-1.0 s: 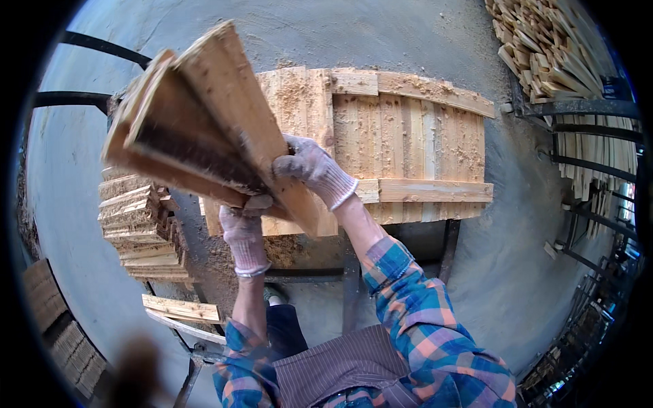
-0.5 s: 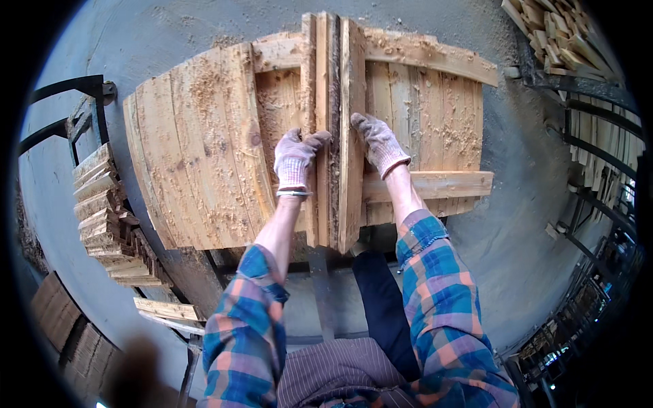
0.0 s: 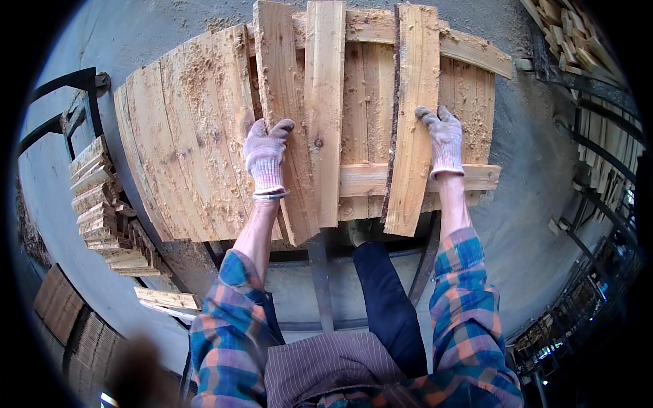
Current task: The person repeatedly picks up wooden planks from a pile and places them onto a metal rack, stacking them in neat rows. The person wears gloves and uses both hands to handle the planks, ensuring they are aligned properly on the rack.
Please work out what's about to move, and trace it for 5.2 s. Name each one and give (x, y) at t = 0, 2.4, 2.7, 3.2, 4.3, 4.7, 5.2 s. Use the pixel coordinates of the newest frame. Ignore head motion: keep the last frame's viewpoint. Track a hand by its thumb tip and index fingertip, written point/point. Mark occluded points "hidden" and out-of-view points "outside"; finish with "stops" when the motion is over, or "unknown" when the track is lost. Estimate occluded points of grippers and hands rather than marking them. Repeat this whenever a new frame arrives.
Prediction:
bundle of pale wooden planks: hidden (137, 279) (145, 279) (159, 290) (274, 299) (261, 325) (322, 193)
left hand: (274, 124)/(273, 122) (158, 290)/(168, 289) (158, 289)/(170, 281) (184, 305)/(187, 294) (258, 312)/(270, 306) (253, 344)/(255, 332) (339, 286)/(309, 249)
right hand: (420, 110)/(425, 101) (150, 249)/(160, 241) (154, 269)/(160, 255) (171, 292)/(183, 278) (272, 287)/(280, 288) (255, 320)/(262, 313) (374, 243)/(361, 208)

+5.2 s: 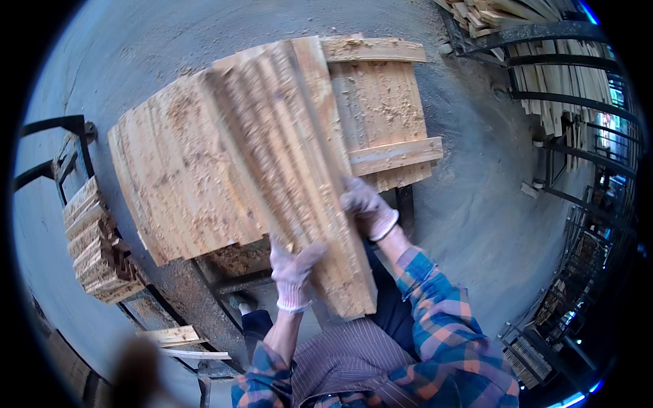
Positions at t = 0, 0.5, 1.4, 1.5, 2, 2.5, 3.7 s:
bundle of pale wooden planks: (294, 178) (374, 116) (357, 111) (364, 109) (381, 127) (381, 127) hidden
wooden plank with dark knot: hidden hidden (387, 92) (394, 95) (427, 107) (378, 210) (223, 269)
left hand: (317, 246)/(289, 224) (363, 131)/(334, 116) (307, 130)/(287, 106) unknown
right hand: (338, 199)/(324, 179) (421, 112)/(419, 100) (375, 114)/(401, 84) (384, 116)/(408, 84) (416, 114)/(437, 90) (374, 218)/(379, 216) (277, 281)/(254, 248)

